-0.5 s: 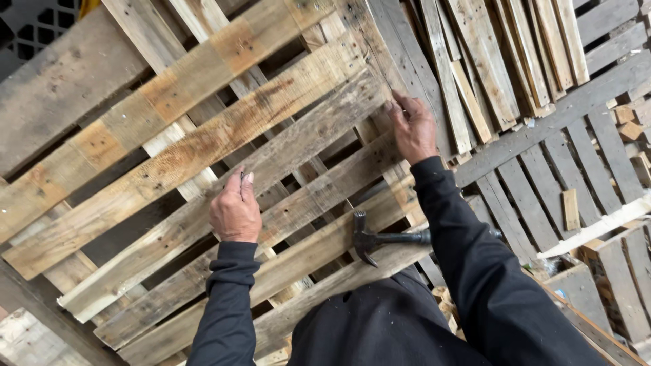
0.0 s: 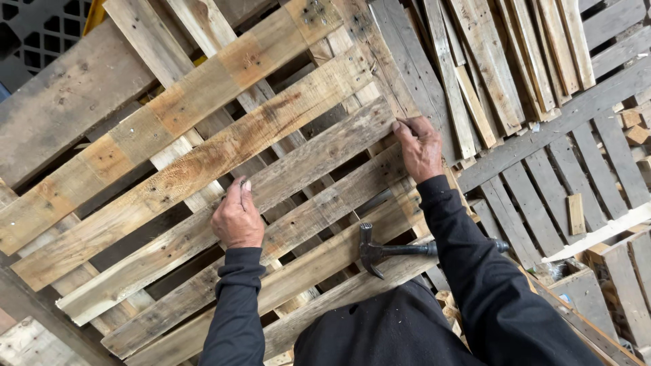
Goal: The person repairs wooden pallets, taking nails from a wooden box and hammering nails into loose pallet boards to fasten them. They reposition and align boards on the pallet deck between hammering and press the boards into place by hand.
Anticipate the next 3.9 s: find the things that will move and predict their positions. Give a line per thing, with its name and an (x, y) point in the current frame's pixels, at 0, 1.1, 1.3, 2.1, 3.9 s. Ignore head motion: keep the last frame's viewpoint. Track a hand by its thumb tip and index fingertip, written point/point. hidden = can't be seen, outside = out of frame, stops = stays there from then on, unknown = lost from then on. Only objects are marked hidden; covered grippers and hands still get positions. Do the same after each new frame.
claw hammer with dark handle: (409, 249) (409, 249) (409, 249) (438, 203) (435, 157)
small bunch of nails: (242, 184) (363, 106) (359, 105) (369, 106) (324, 89)
left hand: (246, 186)/(241, 177) (373, 109)/(373, 107) (372, 104)/(370, 97) (381, 110)/(381, 101) (328, 87)/(331, 79)
right hand: (397, 125)/(398, 123) (388, 129)/(390, 125) (398, 136)/(398, 127) (432, 252)/(433, 245) (439, 182)/(439, 189)

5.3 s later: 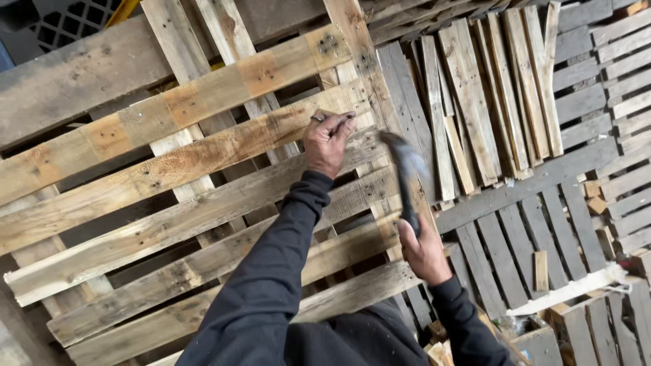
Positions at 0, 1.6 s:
claw hammer with dark handle: (407, 188) (579, 209)
left hand: (352, 120)/(349, 124) (318, 128)/(325, 128)
right hand: (403, 222)/(404, 224) (620, 232)/(554, 217)

